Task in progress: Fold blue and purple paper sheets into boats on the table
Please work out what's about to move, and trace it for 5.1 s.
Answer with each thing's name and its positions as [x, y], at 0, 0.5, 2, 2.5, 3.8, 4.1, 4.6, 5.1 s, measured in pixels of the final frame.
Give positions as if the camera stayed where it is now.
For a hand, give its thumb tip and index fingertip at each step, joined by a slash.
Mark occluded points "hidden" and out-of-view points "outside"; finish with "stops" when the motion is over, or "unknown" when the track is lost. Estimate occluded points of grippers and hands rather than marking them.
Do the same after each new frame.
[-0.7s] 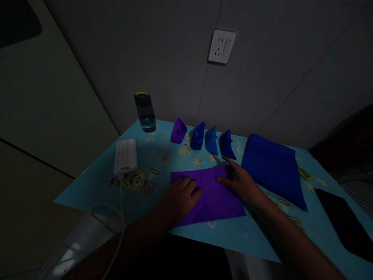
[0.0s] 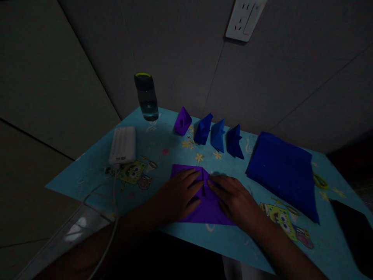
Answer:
purple paper sheet: [205, 195] [192, 196] [198, 196] [201, 196] [203, 238] [202, 197] [203, 200] [208, 199]
left hand: [199, 201]/[206, 183] [182, 184]/[181, 166] [189, 217]/[197, 201] [188, 224]/[193, 207] [164, 246]/[188, 236] [172, 174]/[187, 171] [194, 217]/[203, 197] [206, 225]/[205, 197]
right hand: [220, 195]/[204, 184] [209, 199]/[204, 184] [204, 207]/[199, 191] [217, 210]/[209, 202] [254, 260]/[233, 247] [231, 190]/[225, 185] [222, 200]/[211, 195] [237, 211]/[227, 203]

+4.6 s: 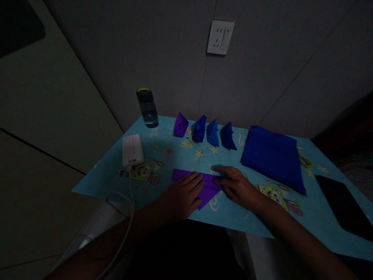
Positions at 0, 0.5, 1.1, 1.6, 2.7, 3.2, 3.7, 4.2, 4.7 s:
purple paper sheet: [205, 187] [209, 186] [208, 180] [212, 180] [210, 144] [211, 142] [214, 141] [212, 145] [214, 151]
left hand: [200, 201]/[205, 184] [211, 206]/[207, 185] [206, 186]/[207, 183] [205, 176]/[200, 184] [190, 144]/[183, 138] [186, 144]/[185, 143] [193, 149]/[192, 149] [195, 153]/[199, 152] [197, 156]/[201, 156]
right hand: [222, 185]/[212, 182] [235, 192]/[226, 187] [229, 179]/[226, 179] [229, 183]/[221, 181] [237, 156]/[231, 155] [234, 161]/[231, 151] [243, 150]/[238, 155] [239, 153]/[234, 159] [230, 164]/[224, 164]

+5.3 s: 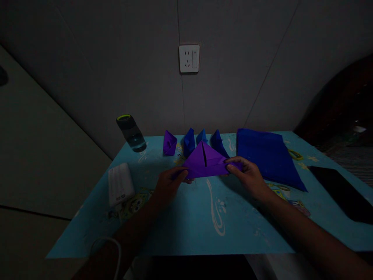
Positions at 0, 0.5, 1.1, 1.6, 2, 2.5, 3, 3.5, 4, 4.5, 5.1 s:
purple paper sheet: [205, 163] [200, 158] [202, 159] [201, 159] [201, 158] [200, 160] [203, 159] [203, 154] [207, 158] [200, 157] [201, 155]
left hand: [188, 171]/[189, 172] [184, 167]/[185, 166] [185, 168]/[186, 168] [183, 168]/[186, 166] [183, 168]/[181, 160] [180, 168]/[176, 159] [176, 165]/[172, 158] [180, 167]/[175, 154] [184, 168]/[184, 169] [177, 165]/[182, 159] [181, 169]/[183, 157]
right hand: [226, 166]/[226, 163] [232, 161]/[232, 161] [232, 161]/[230, 167] [231, 161]/[231, 156] [231, 160]/[232, 158] [224, 166]/[220, 163] [226, 164]/[228, 172] [226, 164]/[227, 173] [233, 160]/[231, 165] [226, 166]/[227, 155] [231, 168]/[227, 155]

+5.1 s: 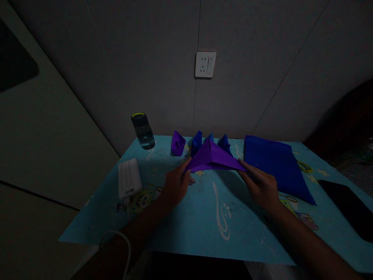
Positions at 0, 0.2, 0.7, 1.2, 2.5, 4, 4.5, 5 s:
purple paper sheet: [211, 158] [210, 159] [204, 161] [214, 174] [207, 166] [214, 178] [214, 185] [215, 193]
left hand: [190, 169]/[193, 158] [195, 170]/[199, 166] [208, 181]/[210, 178] [194, 179]/[203, 164] [196, 170]/[195, 157] [200, 178]/[197, 181] [203, 183]/[209, 171] [209, 188]/[215, 177]
right hand: [240, 173]/[237, 160] [233, 177]/[229, 164] [208, 193]/[200, 183] [231, 172]/[220, 181] [218, 190]/[213, 174] [234, 175]/[227, 177] [230, 174]/[223, 169] [223, 178]/[215, 181]

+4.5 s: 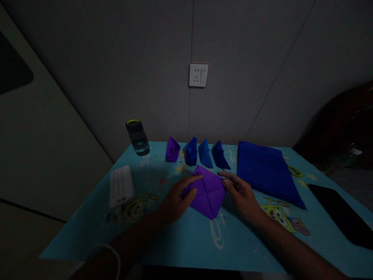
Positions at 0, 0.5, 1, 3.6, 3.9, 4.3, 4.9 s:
purple paper sheet: [207, 192] [208, 200] [216, 174] [200, 173] [205, 172] [210, 176] [215, 175]
left hand: [196, 190]/[202, 178] [202, 195]/[208, 184] [210, 173]/[212, 159] [201, 184]/[210, 179] [202, 179]/[196, 160] [197, 180]/[199, 168] [205, 180]/[210, 176]
right hand: [222, 180]/[216, 176] [216, 185]/[209, 188] [226, 179]/[217, 172] [216, 197]/[203, 188] [228, 189]/[215, 181] [235, 182]/[223, 178] [233, 179]/[229, 181]

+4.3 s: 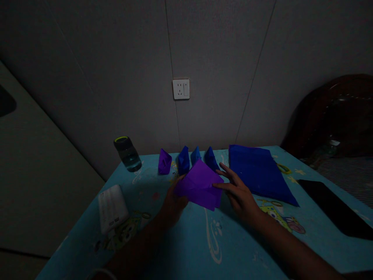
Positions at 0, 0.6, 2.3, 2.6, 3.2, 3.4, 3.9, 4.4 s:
purple paper sheet: [200, 185] [204, 184] [205, 193] [205, 190] [204, 192] [206, 193] [203, 194] [204, 197]
left hand: [186, 192]/[190, 178] [194, 190]/[201, 185] [196, 189]/[200, 177] [201, 196]/[200, 177] [201, 194]/[205, 182] [206, 204]/[209, 190] [207, 200]/[206, 192] [207, 202]/[207, 196]
right hand: [225, 189]/[212, 185] [221, 185]/[219, 187] [204, 203]/[203, 205] [204, 204]/[202, 201] [218, 195]/[212, 189] [223, 192]/[211, 191] [220, 196]/[207, 194] [216, 196]/[211, 191]

